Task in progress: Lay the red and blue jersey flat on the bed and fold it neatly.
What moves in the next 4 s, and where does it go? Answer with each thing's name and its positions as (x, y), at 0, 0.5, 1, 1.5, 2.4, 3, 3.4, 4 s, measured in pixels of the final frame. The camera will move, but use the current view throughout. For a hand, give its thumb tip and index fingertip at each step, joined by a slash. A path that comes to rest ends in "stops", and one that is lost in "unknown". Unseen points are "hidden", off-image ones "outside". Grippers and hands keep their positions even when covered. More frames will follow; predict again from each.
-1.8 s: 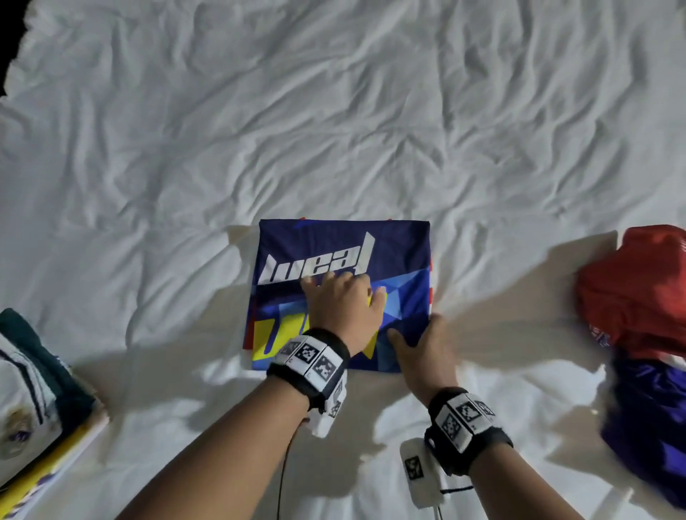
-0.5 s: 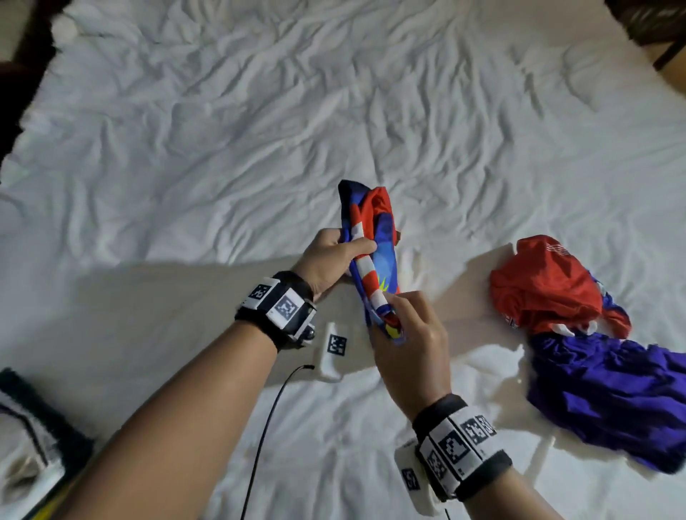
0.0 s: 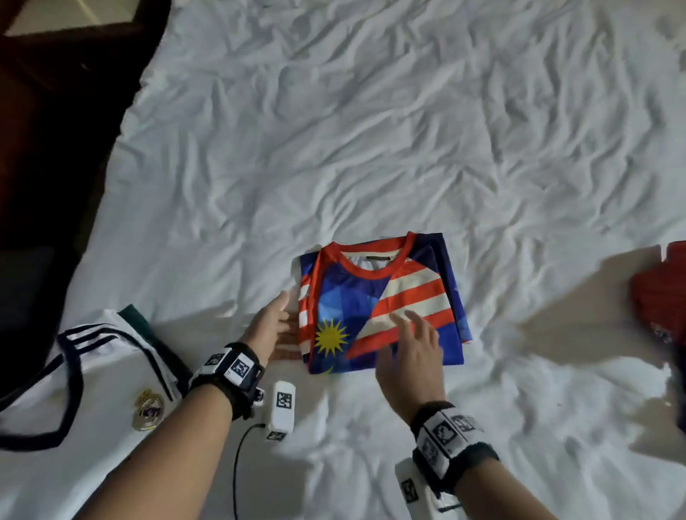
blue jersey with red and white stripes and yellow star: (379, 306) (381, 313) (378, 312) (378, 310) (379, 310) (379, 318) (375, 319) (185, 363)
left hand: (294, 291)/(302, 320) (316, 321)/(308, 326) (316, 319)/(312, 328) (315, 342)/(314, 355) (350, 326)/(330, 290) (344, 312)/(333, 283) (326, 317)/(337, 292) (32, 428)/(4, 389)
right hand: (386, 351)/(392, 319) (445, 315)/(453, 313) (444, 324)/(442, 323) (453, 336)/(456, 343) (397, 327)/(400, 292) (417, 311)/(419, 277) (417, 299)/(407, 270) (177, 344)/(145, 296)

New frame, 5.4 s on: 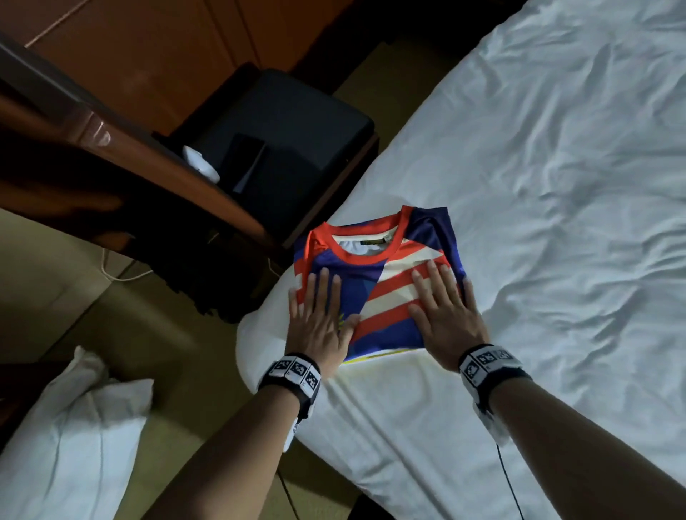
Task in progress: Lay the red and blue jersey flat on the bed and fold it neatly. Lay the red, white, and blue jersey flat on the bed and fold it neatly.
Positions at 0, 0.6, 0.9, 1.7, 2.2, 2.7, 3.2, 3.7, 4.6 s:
blue jersey with red and white stripes and yellow star: (377, 287) (360, 253) stops
left hand: (355, 310)/(333, 279) (641, 396)/(622, 377) outside outside unknown
right hand: (413, 304)/(418, 275) outside outside outside unknown

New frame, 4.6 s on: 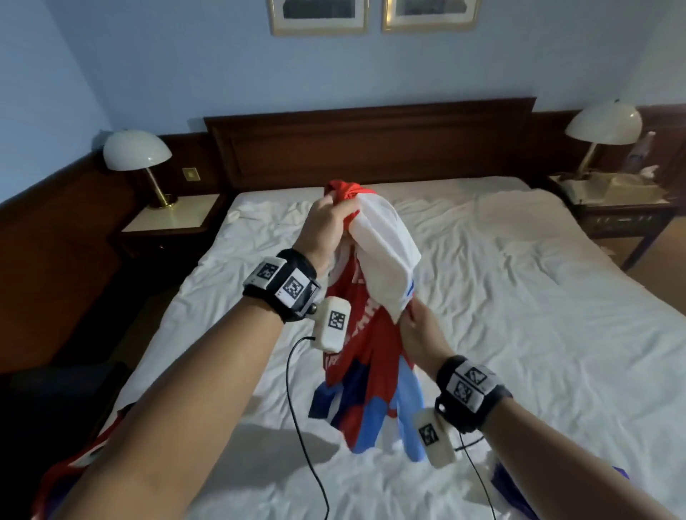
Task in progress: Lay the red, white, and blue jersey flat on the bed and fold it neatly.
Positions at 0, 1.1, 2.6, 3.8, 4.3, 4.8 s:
red, white and blue Harapan jersey: (370, 322) (390, 358) (380, 351) (300, 326) (300, 327) (322, 269)
left hand: (363, 200)/(366, 204) (409, 327)/(396, 309) (394, 318)/(387, 302) (224, 243)/(237, 240) (175, 255)/(177, 261) (220, 170)/(238, 163)
right hand: (401, 309)/(389, 314) (408, 260)/(397, 274) (382, 265)/(380, 269) (405, 280)/(404, 293) (449, 248)/(444, 249) (416, 175)/(419, 184)

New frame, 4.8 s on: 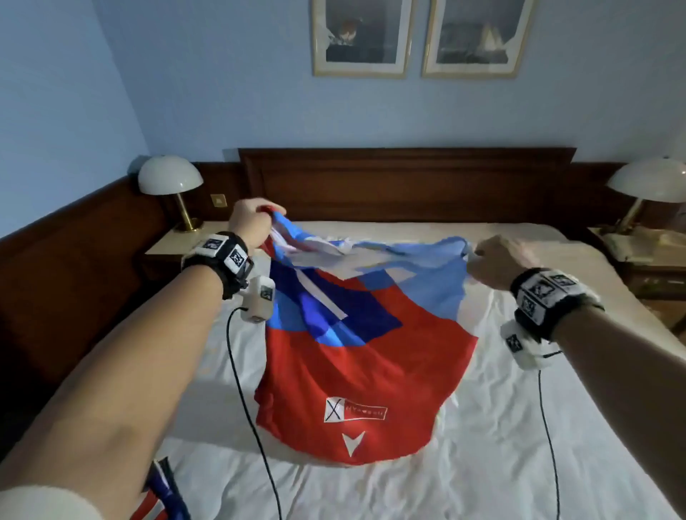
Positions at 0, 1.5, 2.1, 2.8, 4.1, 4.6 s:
red, white and blue Harapan jersey: (359, 338) (372, 465) (374, 443) (376, 333) (382, 458) outside
left hand: (258, 221)/(279, 215) (242, 395)/(228, 390) (232, 331)/(237, 322) (257, 226)/(261, 225) outside/(228, 516) outside
right hand: (480, 245)/(483, 254) (505, 379)/(514, 378) (501, 378)/(498, 369) (500, 239)/(491, 239) outside outside

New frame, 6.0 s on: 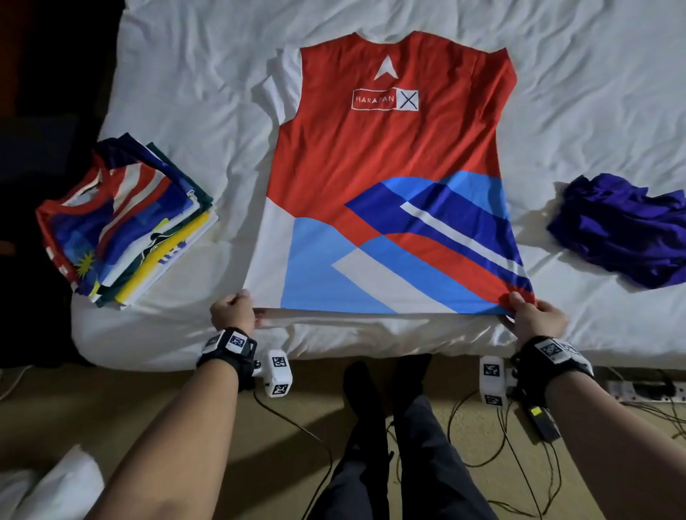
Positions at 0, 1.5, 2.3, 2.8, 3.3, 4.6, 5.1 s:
red, white and blue Harapan jersey: (386, 180) (390, 193) (386, 186) (385, 176) (387, 165) (390, 149) (385, 154)
left hand: (246, 296)/(250, 300) (381, 238)/(373, 209) (354, 173)/(345, 146) (363, 135)/(356, 109) (369, 104)/(361, 79) (450, 119)/(440, 98) (450, 118)/(441, 96)
right hand: (511, 296)/(516, 302) (398, 231)/(405, 207) (407, 172)/(413, 150) (403, 134)/(408, 111) (394, 102)/(400, 79) (551, 79)/(544, 100) (556, 111)/(555, 123)

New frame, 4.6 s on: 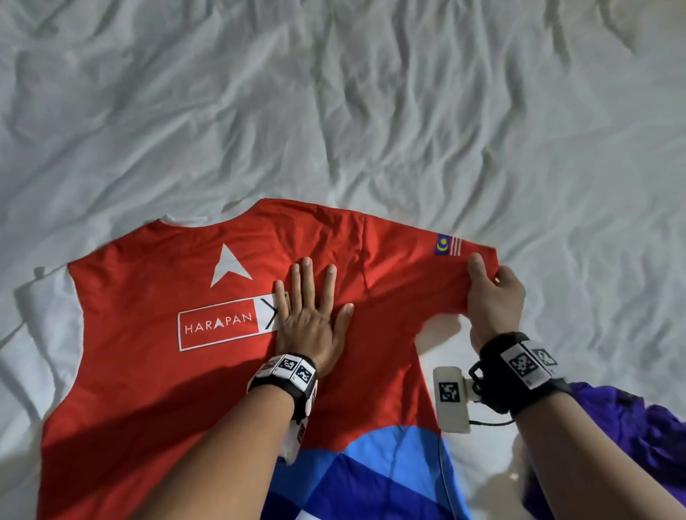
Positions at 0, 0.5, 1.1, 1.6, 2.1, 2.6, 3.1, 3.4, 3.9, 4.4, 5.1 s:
red, white and blue Harapan jersey: (252, 407) (248, 408) (245, 406) (243, 414) (246, 435) (216, 424) (190, 431) (185, 431) (218, 416) (240, 404) (252, 416)
left hand: (345, 304)/(325, 267) (344, 304)/(325, 267) (344, 304)/(326, 268) (349, 302)/(330, 263) (83, 344)/(66, 326) (43, 332)/(43, 321) outside outside (95, 330)/(73, 292) (107, 294)/(69, 263) (179, 304)/(155, 266)
right hand: (474, 250)/(471, 277) (490, 280)/(492, 288) (431, 271)/(444, 241) (453, 289)/(479, 261) (196, 331)/(218, 285) (91, 335)/(118, 291) (91, 331)/(114, 290) (88, 330)/(110, 289) (139, 329)/(159, 286) (226, 274)/(251, 237) (290, 276)/(309, 235)

